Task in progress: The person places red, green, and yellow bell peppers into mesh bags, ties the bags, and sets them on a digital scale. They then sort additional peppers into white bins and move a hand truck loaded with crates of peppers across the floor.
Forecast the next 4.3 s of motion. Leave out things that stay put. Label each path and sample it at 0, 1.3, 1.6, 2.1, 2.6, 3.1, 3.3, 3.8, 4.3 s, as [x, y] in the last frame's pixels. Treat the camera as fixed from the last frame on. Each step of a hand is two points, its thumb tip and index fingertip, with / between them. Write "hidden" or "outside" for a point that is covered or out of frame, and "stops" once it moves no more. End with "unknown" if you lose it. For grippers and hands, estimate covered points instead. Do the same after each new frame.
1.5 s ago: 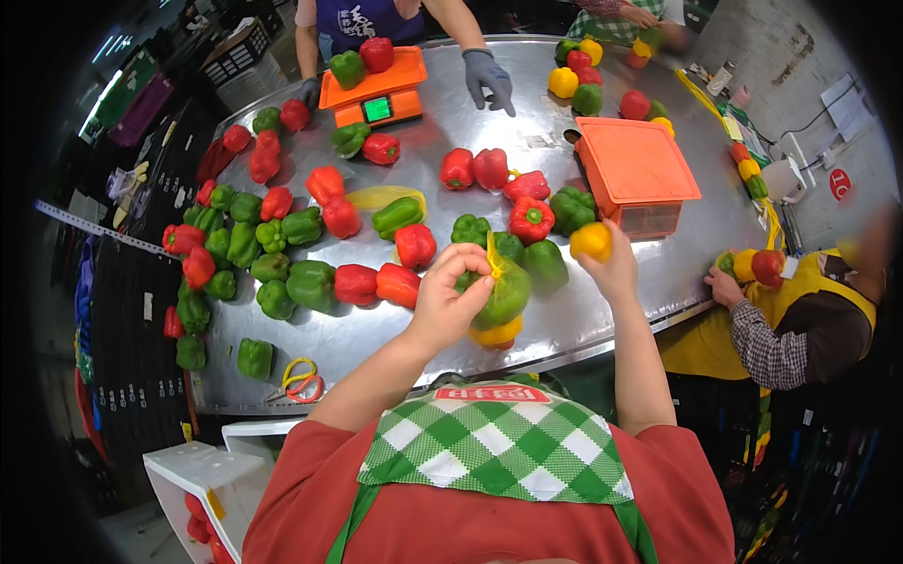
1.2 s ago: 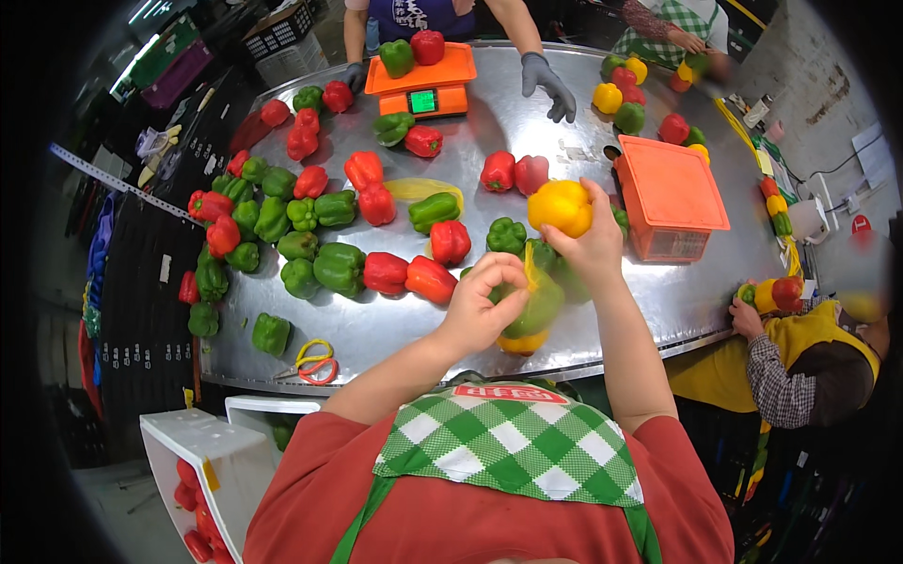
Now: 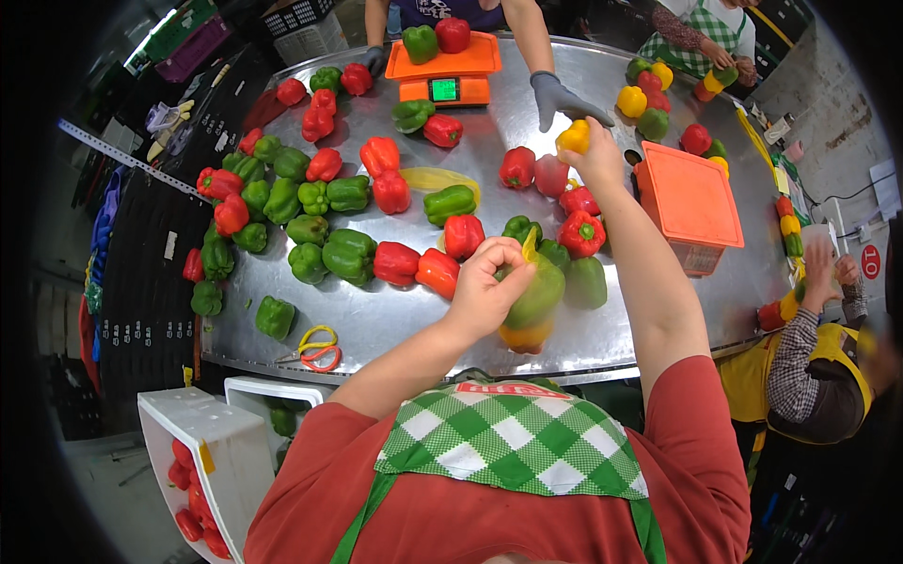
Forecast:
yellow bell pepper: [574, 138] [616, 68] stops
yellow mesh bag of peppers: [531, 307] [542, 315] [545, 316] [549, 316] [543, 317] stops
green bell pepper: [535, 290] [545, 301] stops
left hand: [528, 272]/[521, 273] [544, 285]/[540, 277] [551, 287]/[547, 279] [560, 300]/[560, 282] [552, 284]/[550, 279] [550, 285]/[555, 272] [548, 280]/[557, 270] [555, 287]/[556, 275] [549, 284]/[547, 281]
right hand: [566, 152]/[590, 118] [569, 270]/[576, 269] [571, 286]/[577, 283] [582, 291]/[586, 285] [575, 289]/[580, 282] [574, 284]/[580, 279] stops

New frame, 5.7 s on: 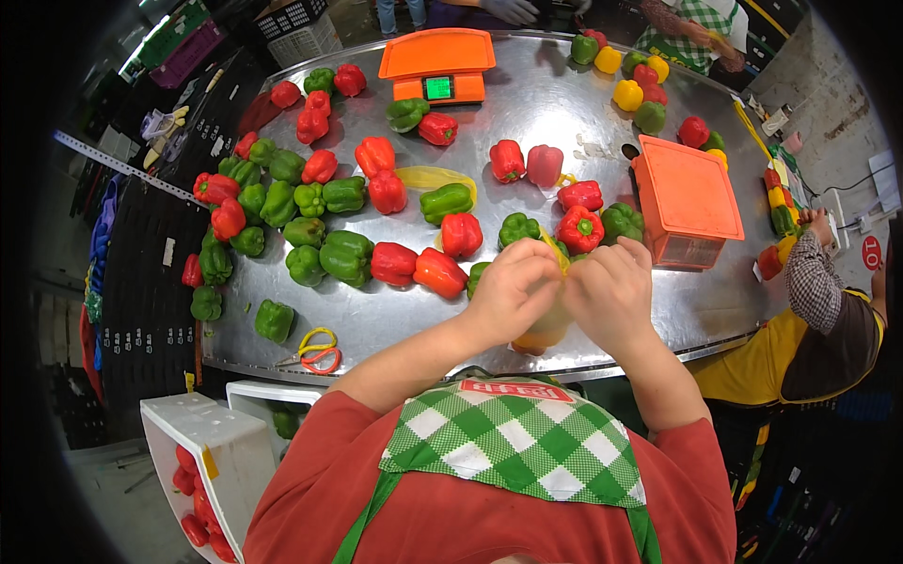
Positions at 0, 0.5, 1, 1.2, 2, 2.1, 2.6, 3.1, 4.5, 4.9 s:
yellow mesh bag of peppers: [543, 321] [544, 317] [540, 318] [540, 318] [558, 325] [564, 326] [586, 332] [596, 325] [601, 321] [601, 304]
green bell pepper: [550, 309] [553, 307] [549, 305] [548, 305] [566, 313] [572, 314] [590, 322] [600, 315] [605, 312] [601, 294]
left hand: [555, 287]/[554, 279] [556, 285]/[556, 276] [547, 281]/[550, 273] [546, 284]/[549, 275] [565, 284]/[565, 275] [569, 286]/[569, 277] [591, 290]/[585, 286] [597, 285]/[598, 278] unknown
right hand: [577, 276]/[578, 275] [575, 284]/[579, 279] [573, 282]/[576, 272] [571, 285]/[574, 277] [583, 283]/[588, 278] [585, 286]/[589, 282] [597, 287]/[605, 282] [606, 283]/[607, 276] [616, 286]/[622, 279] [621, 276]/[626, 272]

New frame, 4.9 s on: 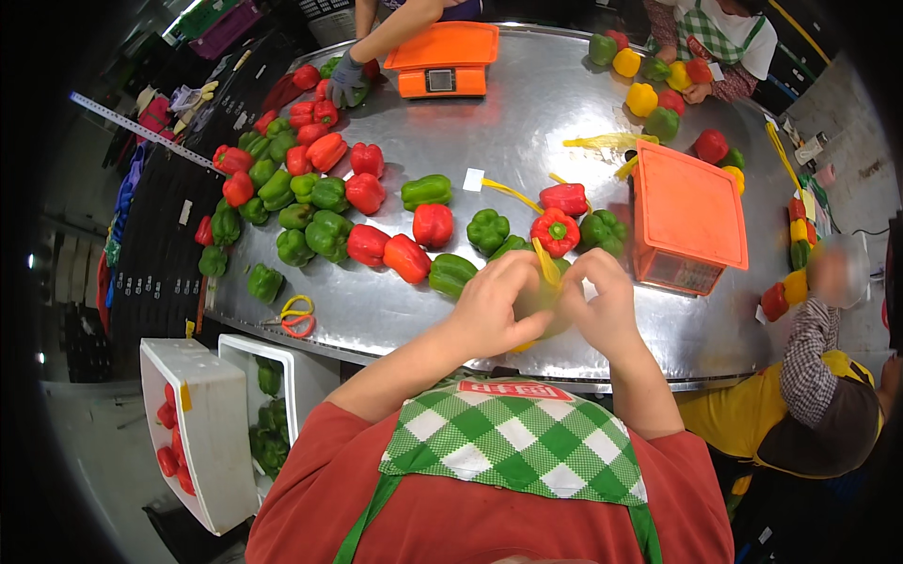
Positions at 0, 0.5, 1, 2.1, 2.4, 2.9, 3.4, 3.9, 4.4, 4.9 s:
yellow mesh bag of peppers: [538, 313] [550, 303] [554, 303] [508, 312] [498, 314] [516, 311] [540, 310] [548, 312] [547, 319] [551, 320]
green bell pepper: [539, 302] [554, 298] [555, 299] [532, 304] [520, 306] [532, 303] [539, 298] [550, 301] [550, 309] [554, 313]
left hand: [546, 317]/[538, 280] [560, 325]/[565, 273] [563, 326]/[569, 277] [524, 322]/[564, 256] [517, 320]/[557, 268] [529, 316]/[570, 261] [541, 283]/[544, 268] [543, 281]/[546, 271] [545, 289]/[548, 279] [543, 295]/[546, 286]
right hand: [569, 286]/[573, 282] [586, 286]/[591, 280] [586, 287]/[594, 286] [565, 309]/[566, 301] [559, 311]/[559, 306] [573, 296]/[572, 290] [560, 272]/[564, 268] [570, 284]/[576, 276] [568, 296]/[573, 285] [563, 295]/[567, 290]

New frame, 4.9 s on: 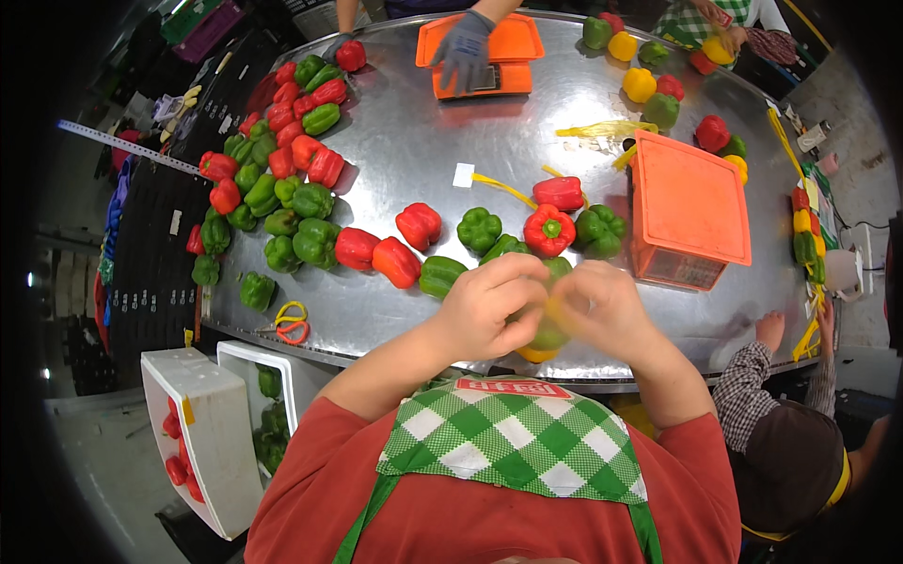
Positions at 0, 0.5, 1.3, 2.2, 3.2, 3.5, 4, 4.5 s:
yellow mesh bag of peppers: [545, 333] [545, 335] [530, 333] [522, 337] [524, 333] [527, 333] [532, 330] [535, 320]
green bell pepper: [547, 326] [554, 325] [535, 327] [526, 331] [527, 326] [529, 326] [536, 323] [540, 310]
long green bell pepper: [557, 271] [557, 271] [453, 194] [369, 138] stops
dark green bell pepper: [504, 252] [504, 252] [409, 208] [333, 184] stops
left hand: [536, 306]/[538, 297] [533, 322]/[536, 309] [513, 324]/[518, 313] [519, 315]/[522, 300] [521, 295]/[522, 286] [528, 297]/[528, 293] [537, 295]/[534, 289] [535, 284]/[535, 276]
right hand: [557, 305]/[562, 300] [597, 275]/[606, 252] [466, 214]/[460, 211] [540, 310]/[543, 302] [540, 303]/[544, 296] [545, 299]/[550, 292] [554, 296]/[556, 287] [562, 281]/[559, 276]

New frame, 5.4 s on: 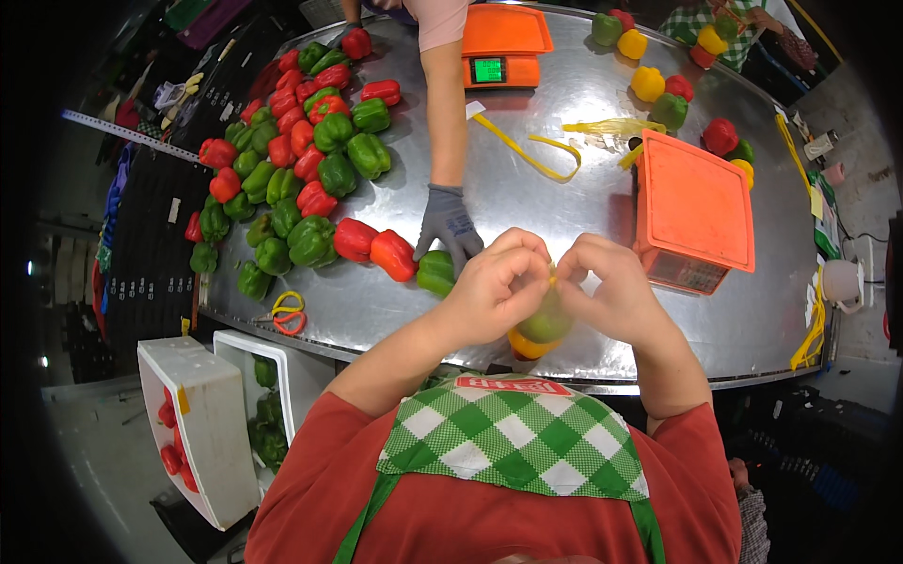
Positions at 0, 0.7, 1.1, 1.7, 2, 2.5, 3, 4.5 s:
yellow mesh bag of peppers: [538, 324] [533, 326] [533, 328] [535, 328] [535, 326] [532, 330] [528, 338] [531, 342]
left hand: [544, 287]/[540, 283] [535, 286]/[537, 280] [540, 283]/[541, 277] [540, 285]/[550, 274] [549, 283]/[561, 269] [541, 280]/[547, 272] [546, 278]/[548, 270] [548, 294]/[545, 289]

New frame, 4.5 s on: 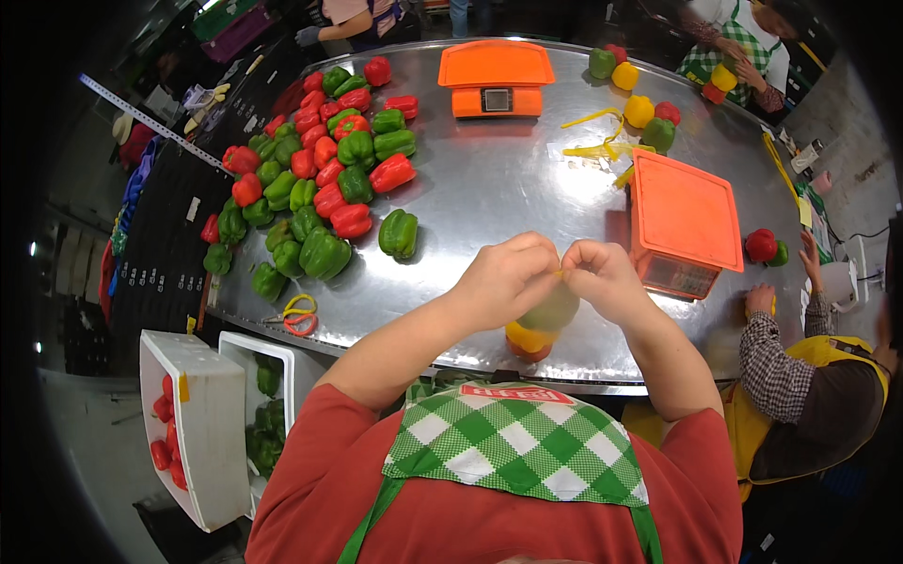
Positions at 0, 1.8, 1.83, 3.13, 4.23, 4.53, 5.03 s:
yellow mesh bag of peppers: [538, 323] [540, 299] [541, 297] [475, 303] [670, 205] [683, 222] [683, 222]
green bell pepper: [549, 306] [549, 254] [552, 251] [422, 236] [441, 292] [446, 308] [446, 308]
green bell pepper: [398, 234] [398, 234] [398, 234] [398, 234] [398, 234] [395, 230] [440, 222]
left hand: [551, 277]/[548, 272] [524, 162]/[533, 147] [523, 172]/[526, 158] [416, 236]/[448, 229] [531, 208]/[538, 207] [400, 242]/[379, 214] [441, 241]/[428, 218]
right hand: [566, 276]/[562, 276] [533, 291]/[543, 253] [538, 287]/[545, 253] [474, 325]/[476, 281] [700, 225]/[707, 194] [611, 319]/[611, 304] [586, 319]/[588, 300]

